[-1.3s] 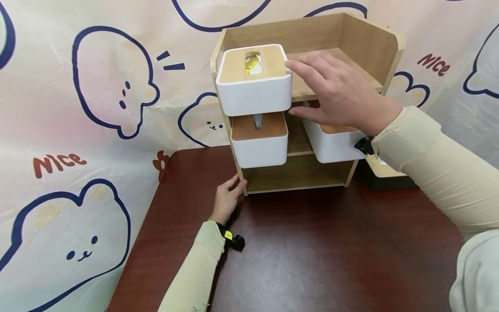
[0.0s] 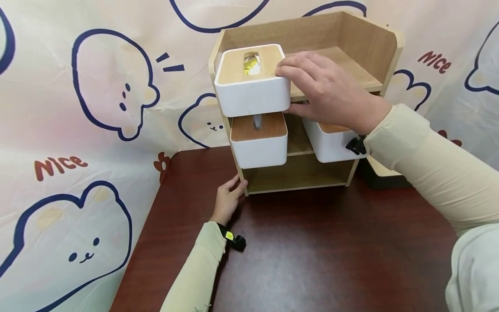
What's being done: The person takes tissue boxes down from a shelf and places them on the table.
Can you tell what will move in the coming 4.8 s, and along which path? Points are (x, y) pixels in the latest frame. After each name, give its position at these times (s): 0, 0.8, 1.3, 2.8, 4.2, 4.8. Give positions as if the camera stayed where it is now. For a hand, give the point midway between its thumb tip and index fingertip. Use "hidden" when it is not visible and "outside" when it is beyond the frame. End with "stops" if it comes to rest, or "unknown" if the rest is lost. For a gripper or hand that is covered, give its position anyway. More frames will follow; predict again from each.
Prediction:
white tissue box with wooden lid and yellow pack inside: (253, 80) (254, 80) (255, 79) (274, 73) (279, 80) (289, 73)
right hand: (276, 92) (280, 91) (280, 89) (295, 77) (290, 100) (287, 104)

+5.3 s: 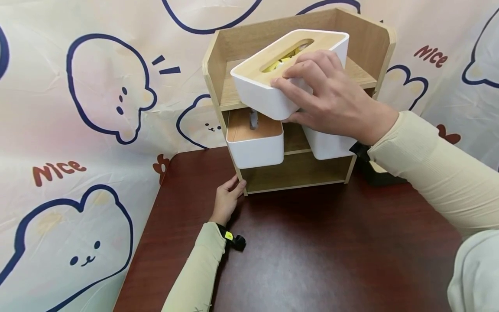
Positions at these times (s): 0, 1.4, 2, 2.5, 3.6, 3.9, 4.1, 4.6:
white tissue box with wooden lid and yellow pack inside: (288, 73) (316, 73) (322, 71) (327, 73) (339, 79) (342, 80) (345, 81) (352, 85)
right hand: (275, 101) (275, 95) (277, 95) (279, 96) (289, 101) (293, 103) (296, 104) (305, 107)

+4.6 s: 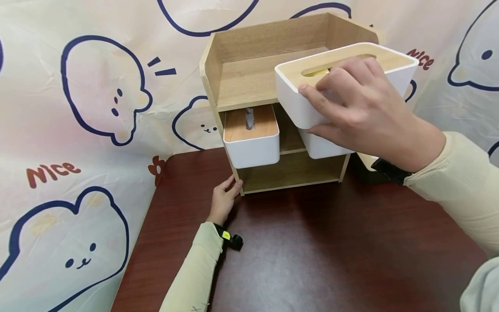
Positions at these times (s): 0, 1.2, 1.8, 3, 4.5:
white tissue box with wooden lid and yellow pack inside: (345, 85) (363, 95) (384, 95) (422, 94) (447, 119)
right hand: (300, 106) (315, 115) (334, 116) (378, 128) (411, 147)

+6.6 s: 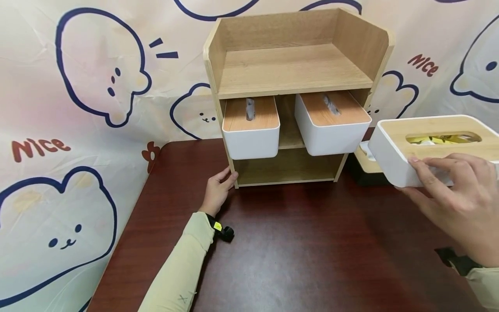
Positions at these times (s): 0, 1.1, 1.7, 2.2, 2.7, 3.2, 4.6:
white tissue box with wooden lid and yellow pack inside: (437, 151) (427, 161) (421, 167) (420, 170) (416, 173) (414, 177) (408, 183)
right hand: (406, 173) (396, 185) (391, 187) (389, 190) (386, 193) (385, 194) (383, 202)

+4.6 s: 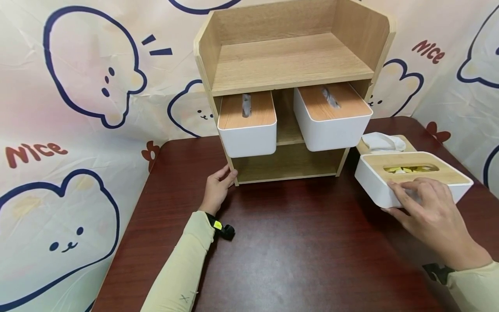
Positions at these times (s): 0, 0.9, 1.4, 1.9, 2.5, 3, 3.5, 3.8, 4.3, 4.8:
white tissue box with wooden lid and yellow pack inside: (412, 179) (410, 183) (408, 184) (407, 186) (406, 188) (405, 188) stops

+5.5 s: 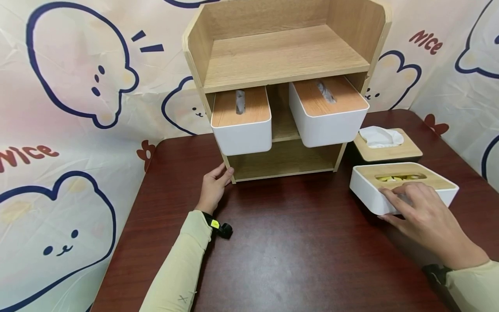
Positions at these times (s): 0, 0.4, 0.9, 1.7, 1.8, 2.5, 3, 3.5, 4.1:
right hand: (377, 204) (376, 205) (373, 205) (370, 205) (370, 205) (368, 205) (368, 206) stops

